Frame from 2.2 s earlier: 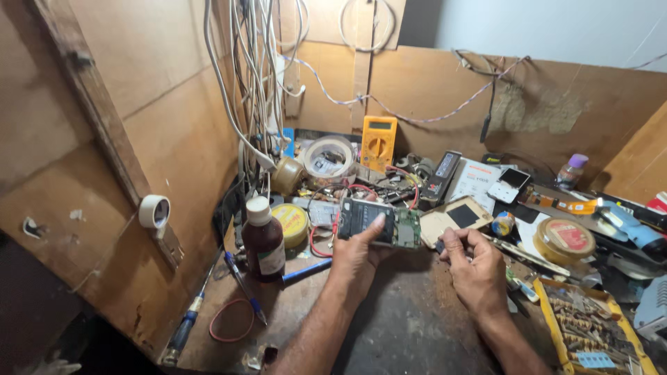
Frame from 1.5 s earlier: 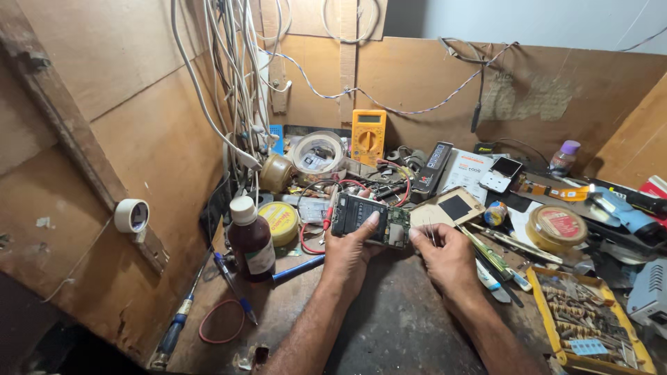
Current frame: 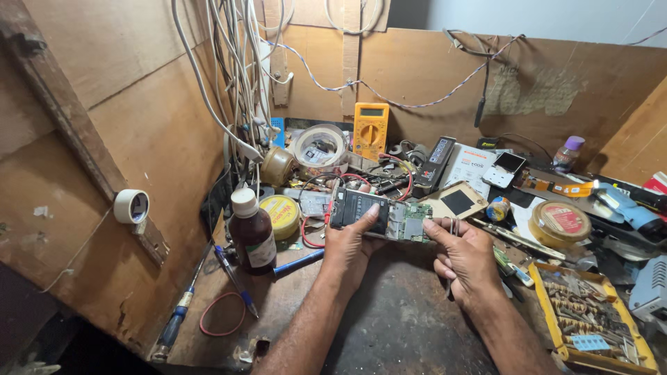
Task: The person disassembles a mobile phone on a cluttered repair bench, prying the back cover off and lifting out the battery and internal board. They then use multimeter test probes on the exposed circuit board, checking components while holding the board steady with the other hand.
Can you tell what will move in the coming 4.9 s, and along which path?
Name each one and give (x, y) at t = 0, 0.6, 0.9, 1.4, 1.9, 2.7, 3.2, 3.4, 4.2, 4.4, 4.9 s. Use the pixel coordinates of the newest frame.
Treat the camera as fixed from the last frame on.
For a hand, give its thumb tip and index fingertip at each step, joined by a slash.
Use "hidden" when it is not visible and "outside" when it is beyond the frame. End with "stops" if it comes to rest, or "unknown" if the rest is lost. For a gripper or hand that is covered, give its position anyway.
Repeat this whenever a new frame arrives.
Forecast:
opened smartphone body with battery: (375, 216) (374, 214) (373, 213) (370, 213) (371, 212) (419, 158) (456, 181) (458, 180) (456, 189) stops
green circuit board: (414, 222) (416, 220) (417, 220) (446, 209) (452, 209) (496, 212) (492, 212) (489, 209) (422, 218) (407, 244) (396, 235)
metal tweezers: (453, 240) (455, 239) (457, 237) (475, 243) (479, 243) (524, 242) (525, 240) (524, 236) (468, 222) (444, 229) (441, 233)
small metal shield cover: (414, 226) (415, 224) (416, 224) (444, 215) (450, 215) (493, 217) (489, 215) (486, 213) (425, 225) (410, 249) (400, 236)
left hand: (375, 209)/(366, 186) (372, 208)/(364, 187) (371, 208)/(364, 189) (365, 204)/(366, 198) (364, 205)/(364, 193) (419, 149)/(412, 143) (462, 158)/(446, 143) (460, 158)/(446, 151) (396, 197)/(400, 197) (392, 229)/(395, 225) (379, 229)/(381, 216)
right hand: (431, 224)/(433, 224) (432, 222)/(435, 223) (436, 222)/(437, 222) (463, 213)/(468, 220) (470, 211)/(474, 218) (515, 216)/(511, 224) (507, 217)/(504, 223) (507, 209)/(505, 215) (441, 208)/(437, 214) (417, 224)/(412, 231) (417, 231)/(413, 237)

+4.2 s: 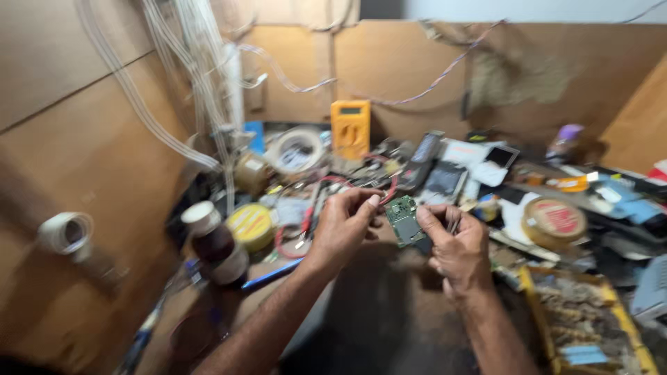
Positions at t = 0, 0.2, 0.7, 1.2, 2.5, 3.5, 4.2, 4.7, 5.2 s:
green circuit board: (404, 221) (390, 249) (379, 240) (384, 242) (371, 244) (376, 244) (379, 264) (379, 261) (386, 267)
metal tweezers: (453, 223) (428, 232) (427, 236) (424, 234) (394, 261) (448, 234) (445, 232) (432, 228) (441, 234)
small metal shield cover: (407, 228) (393, 254) (383, 241) (388, 242) hidden (414, 230) (415, 242) stops
left hand: (377, 200)/(383, 199) (373, 234)/(379, 229) (360, 234)/(363, 220) (368, 237)/(375, 223) (373, 240)/(372, 228) (360, 239)/(365, 221) (355, 242)/(358, 226) (393, 280)/(357, 221) (388, 282)/(369, 244)
right hand: (423, 210)/(420, 216) (400, 228)/(396, 234) (401, 234)/(398, 240) (400, 235)/(399, 236) (383, 266)/(380, 245) (430, 223)/(432, 228) (429, 224)/(438, 224) (430, 232)/(429, 217) (429, 231)/(435, 214)

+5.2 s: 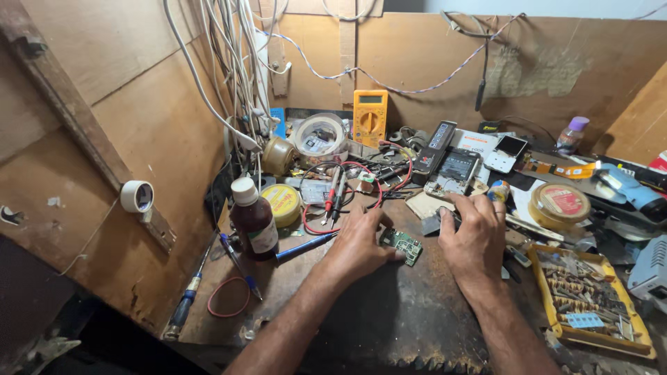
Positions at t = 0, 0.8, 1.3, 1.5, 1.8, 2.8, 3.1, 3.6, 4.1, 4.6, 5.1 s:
green circuit board: (402, 245) (391, 245) (388, 238) (388, 237) stops
red multimeter probe: (332, 192) (332, 192) (335, 168) (336, 160) (337, 151) (355, 180) (385, 196) (398, 207) (405, 196) (403, 204) (401, 207)
black multimeter probe: (340, 195) (340, 195) (342, 171) (343, 163) (343, 154) (362, 182) (391, 189) (409, 185) (407, 187) (404, 192) (401, 194)
left hand: (404, 259)/(386, 224) (348, 206)/(350, 201) (342, 198)/(335, 185) (343, 193)/(336, 181) (344, 172)/(338, 169) (375, 203)/(369, 207) (384, 206)/(389, 192) (362, 130)/(362, 136) (385, 138)/(380, 133) (395, 132)/(387, 124) (392, 133)/(386, 127)
right hand: (443, 213)/(449, 196) (407, 223)/(409, 216) (386, 256)/(388, 220) (384, 254)/(385, 223) (384, 252)/(387, 226) (384, 232)/(382, 210) (388, 224)/(385, 211) (400, 203)/(401, 204) stops

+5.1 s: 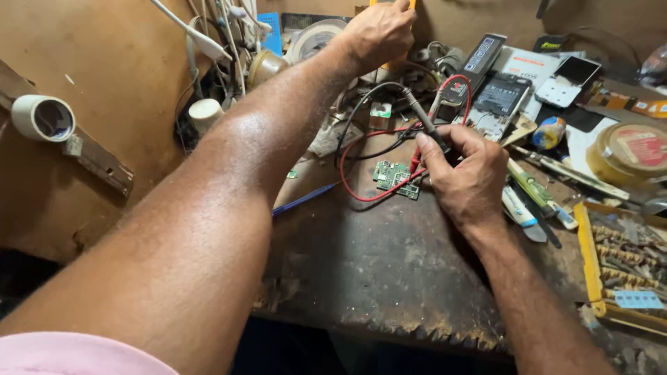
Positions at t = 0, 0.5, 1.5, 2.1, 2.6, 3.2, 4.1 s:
red multimeter probe: (423, 141) (424, 137) (427, 128) (422, 119) (447, 118) (356, 9) (471, 142)
black multimeter probe: (425, 122) (427, 123) (428, 123) (405, 120) (317, 126) (402, 157) (351, 132)
left hand: (419, 44)/(412, 35) outside (377, 14)/(372, 14) (427, 127)/(416, 134) (277, 99)/(314, 103) (429, 168)/(431, 151) (366, 132)/(367, 131)
right hand: (422, 135)/(428, 137) (424, 137)/(430, 139) (424, 135)/(429, 136) (419, 148)/(423, 139) (443, 124)/(439, 126) (372, 47)/(364, 51) (449, 159)/(444, 152)

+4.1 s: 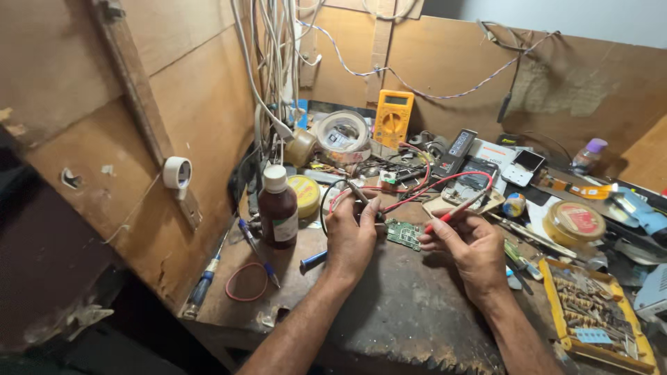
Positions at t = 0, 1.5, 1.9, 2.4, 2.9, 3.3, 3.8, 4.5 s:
red multimeter probe: (454, 211) (430, 216) (432, 217) (432, 216) (434, 213) (416, 210) (392, 212) (379, 198)
black multimeter probe: (362, 198) (362, 199) (365, 200) (364, 198) (359, 195) (414, 191) (412, 197) (440, 187)
left hand: (374, 198)/(374, 198) (378, 207)/(372, 207) (380, 208)/(375, 206) (381, 208)/(376, 207) (375, 202)/(375, 200) (400, 212)/(399, 209) (400, 213)/(403, 211) (392, 213)/(391, 199)
right hand: (438, 224)/(433, 218) (409, 227)/(413, 221) (410, 227)/(412, 221) (409, 228)/(412, 222) (414, 220)/(415, 213) (416, 220)/(410, 206) (402, 228)/(404, 215) (423, 204)/(429, 201)

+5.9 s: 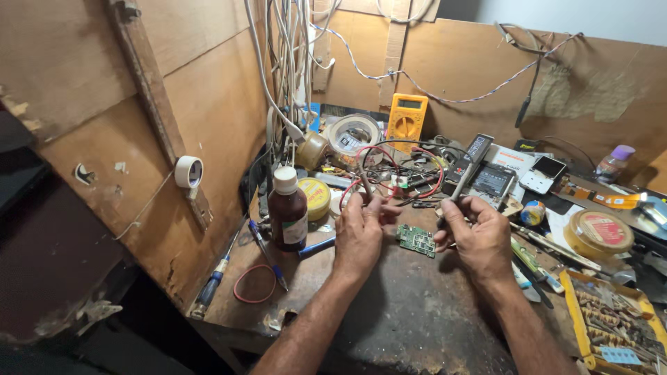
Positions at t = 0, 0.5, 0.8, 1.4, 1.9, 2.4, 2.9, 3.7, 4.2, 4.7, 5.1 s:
red multimeter probe: (367, 187) (372, 205) (373, 205) (376, 207) (377, 207) (373, 205) (375, 205) (379, 205) (374, 204) stops
black multimeter probe: (459, 189) (458, 211) (451, 215) (450, 216) (449, 217) (449, 217) (448, 216) (449, 217) (466, 213) (462, 216) (460, 217)
left hand: (378, 196)/(382, 204) (388, 214)/(383, 207) (388, 215)/(383, 207) (392, 218)/(386, 212) (392, 217)/(386, 212) (389, 217)/(384, 211) (391, 217)/(386, 210) (395, 220)/(389, 209) (392, 218)/(386, 212) stops
right hand: (445, 205)/(443, 212) (434, 222)/(433, 213) (423, 231)/(426, 224) (424, 231)/(428, 226) (424, 230)/(427, 226) (423, 230)/(427, 225) (423, 231)/(427, 225) (423, 230)/(429, 223) (437, 229)/(437, 223) (434, 232)/(431, 230) (431, 233)/(432, 229)

